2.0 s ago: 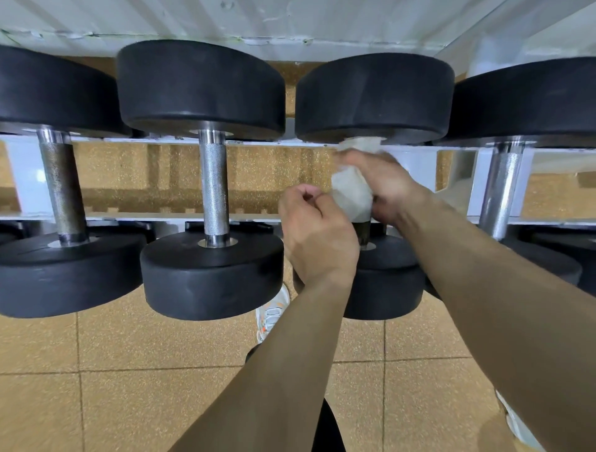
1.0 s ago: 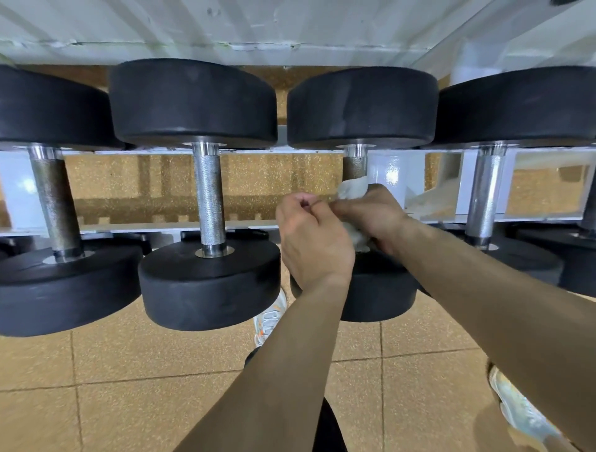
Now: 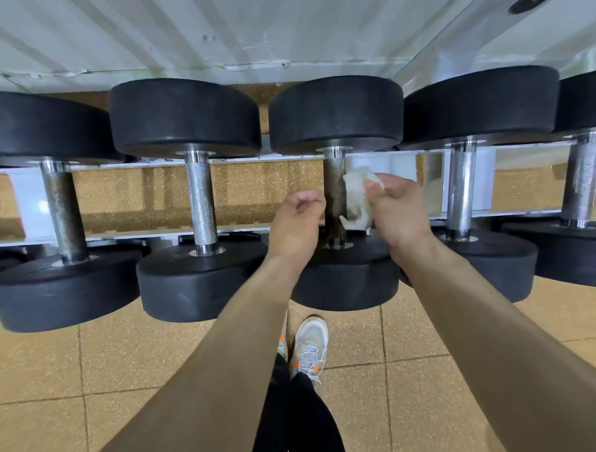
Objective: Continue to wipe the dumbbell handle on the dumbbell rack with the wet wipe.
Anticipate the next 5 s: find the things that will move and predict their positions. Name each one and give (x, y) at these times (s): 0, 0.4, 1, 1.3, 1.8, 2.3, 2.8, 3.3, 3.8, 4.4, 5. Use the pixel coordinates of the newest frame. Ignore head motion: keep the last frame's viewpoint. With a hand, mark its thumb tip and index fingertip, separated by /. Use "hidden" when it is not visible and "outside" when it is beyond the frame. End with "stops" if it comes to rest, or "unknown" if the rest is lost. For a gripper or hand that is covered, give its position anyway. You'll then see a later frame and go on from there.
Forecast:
white wet wipe: (359, 198) (356, 205) (341, 197) (338, 198) (341, 199) (349, 187) (339, 212) (344, 187) (334, 178) (336, 197) (343, 209)
left hand: (321, 199)/(322, 194) (330, 199)/(328, 196) (322, 197)/(307, 179) (311, 192)/(306, 171) (311, 185)/(292, 176) (368, 155)/(339, 168) (364, 220)/(349, 221) (365, 177)/(355, 183) (348, 184)/(336, 186) (361, 215)/(341, 214) (366, 212)/(358, 216)
right hand: (366, 180)/(356, 200) (372, 172)/(342, 185) (368, 208)/(365, 180) (382, 209)/(382, 162) (398, 208)/(396, 173) (390, 226)/(387, 215) (388, 224)/(381, 219) (392, 222)/(379, 219) (393, 222)/(378, 220) stops

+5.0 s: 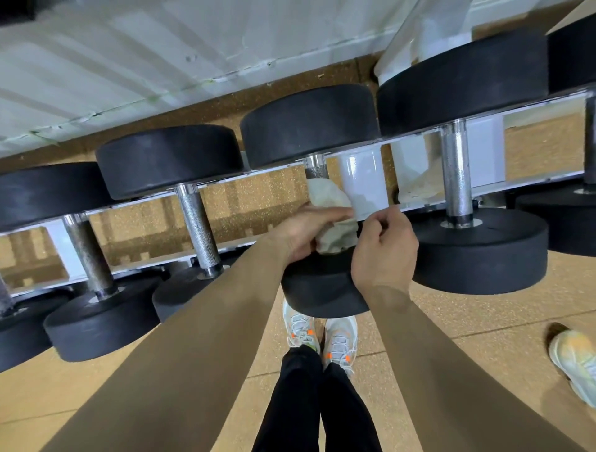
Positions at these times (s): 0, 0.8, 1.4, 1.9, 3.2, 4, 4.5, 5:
white wet wipe: (333, 212) (332, 210) (329, 205) (329, 203) (329, 198) (336, 231) (474, 175) (458, 160)
left hand: (356, 213)/(350, 216) (353, 215)/(338, 216) (357, 223)/(332, 225) (357, 219)/(332, 216) (344, 210)/(333, 211) (357, 240)/(352, 220) (468, 167)/(437, 169) (433, 162)/(404, 171)
right hand: (379, 223)/(366, 225) (378, 222)/(364, 226) (378, 224)/(365, 228) (378, 222)/(363, 227) (379, 221)/(367, 231) (386, 187)/(352, 199) (510, 162)/(495, 160) (508, 129)/(504, 147)

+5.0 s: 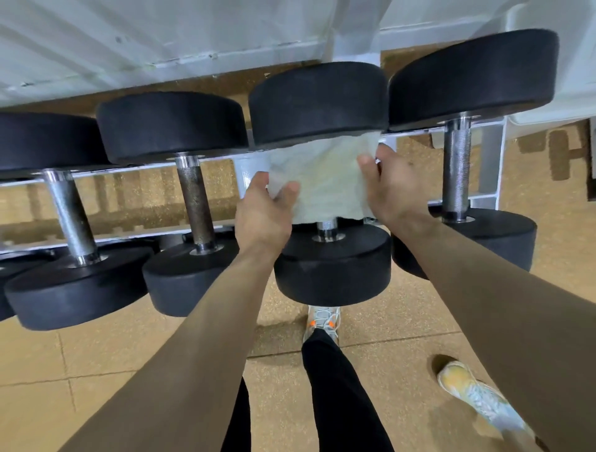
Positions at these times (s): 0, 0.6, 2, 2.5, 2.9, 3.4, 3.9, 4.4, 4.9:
white wet wipe: (323, 177) (311, 186) (318, 159) (317, 185) (315, 182) (308, 169) (320, 189) (331, 198) (323, 195)
left hand: (294, 177)/(277, 182) (283, 199)/(280, 197) (282, 192)/(287, 198) (283, 192)/(287, 198) (283, 191)/(288, 197) (286, 192)/(289, 197) (283, 192)/(287, 198) (303, 185)/(299, 188) (289, 178)/(266, 170)
right hand: (366, 153)/(370, 169) (295, 175)/(302, 180) (303, 167)/(309, 172) (292, 203)/(304, 204) (297, 162)/(298, 172) (301, 162)/(307, 166) (295, 205)/(304, 212) (338, 200)/(324, 188) (382, 182)/(380, 164)

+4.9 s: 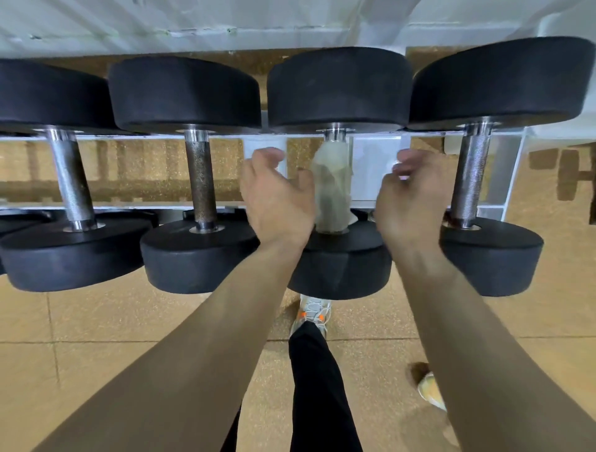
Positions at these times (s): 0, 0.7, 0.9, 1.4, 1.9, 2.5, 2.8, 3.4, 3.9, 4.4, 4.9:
white wet wipe: (332, 186) (339, 192) (337, 163) (341, 192) (343, 173) (356, 180) (514, 199) (482, 189) (459, 182) (465, 176) (452, 173)
left hand: (300, 165)/(278, 154) (362, 202)/(351, 203) (354, 174)/(340, 180) (361, 209)/(356, 208) (365, 150)/(357, 157) (357, 194)/(356, 205) (517, 208)/(504, 187) (467, 174)/(448, 166) (449, 175)/(425, 162) (412, 174)/(410, 166) (415, 172)/(419, 169)
right hand: (396, 180)/(395, 161) (382, 208)/(371, 200) (381, 207)/(369, 204) (383, 207)/(366, 207) (379, 207)/(361, 208) (444, 202)/(446, 198) (567, 153)/(532, 164) (502, 188)/(494, 160) (514, 168)/(536, 154) (444, 152)/(441, 160) (429, 178)/(433, 178)

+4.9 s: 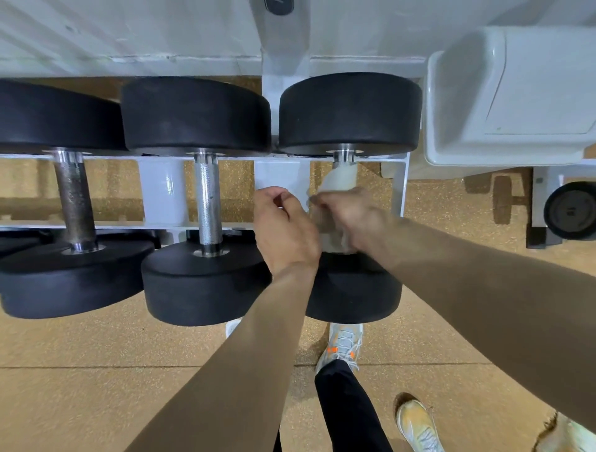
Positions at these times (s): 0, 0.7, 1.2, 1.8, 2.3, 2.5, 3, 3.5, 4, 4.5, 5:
white wet wipe: (335, 198) (334, 192) (336, 196) (337, 206) (369, 211) (355, 210) (344, 210) (352, 209) (352, 195) (346, 207) (347, 218)
left hand: (280, 196)/(286, 193) (282, 193)/(288, 194) (283, 193)/(290, 193) (289, 189)/(298, 201) (341, 178)/(336, 194) (340, 210)/(327, 193) (305, 198)/(300, 172) (370, 213)/(345, 213) (377, 164)/(364, 177) (363, 215)/(336, 211) (371, 215)/(365, 217)
right hand: (308, 202)/(321, 202) (311, 190)/(323, 192) (318, 198)/(326, 198) (311, 215)/(318, 219) (377, 217)/(344, 202) (380, 178)/(346, 188) (385, 210)/(377, 205) (391, 231)/(384, 224) (400, 231)/(390, 231) (399, 231)/(390, 237) (398, 234)/(386, 240)

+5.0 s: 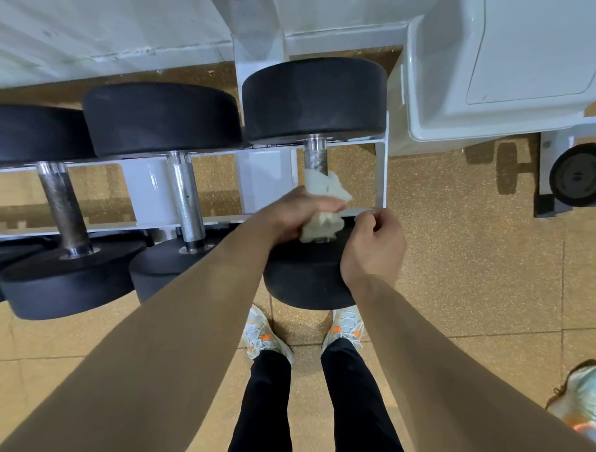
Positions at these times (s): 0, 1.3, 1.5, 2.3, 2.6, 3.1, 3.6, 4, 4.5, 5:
white wet wipe: (324, 205) (327, 190) (322, 206) (318, 217) (301, 225) (323, 217) (324, 206) (318, 170) (321, 180) (418, 170)
left hand: (346, 201)/(341, 203) (348, 166)/(340, 171) (349, 210)/(337, 205) (334, 214)/(314, 215) (303, 231)/(306, 219) (300, 221)/(295, 226) (293, 196)/(296, 191) (289, 165)/(286, 169) (300, 170)/(303, 169) (272, 169)/(277, 177)
right hand: (369, 220)/(358, 226) (372, 219)/(359, 224) (372, 219)/(358, 224) (359, 214)/(349, 212) (318, 206)/(313, 185) (347, 213)/(357, 220) (356, 200)/(362, 203) (347, 165)/(348, 169) (370, 172)/(362, 175) (480, 162)/(454, 128)

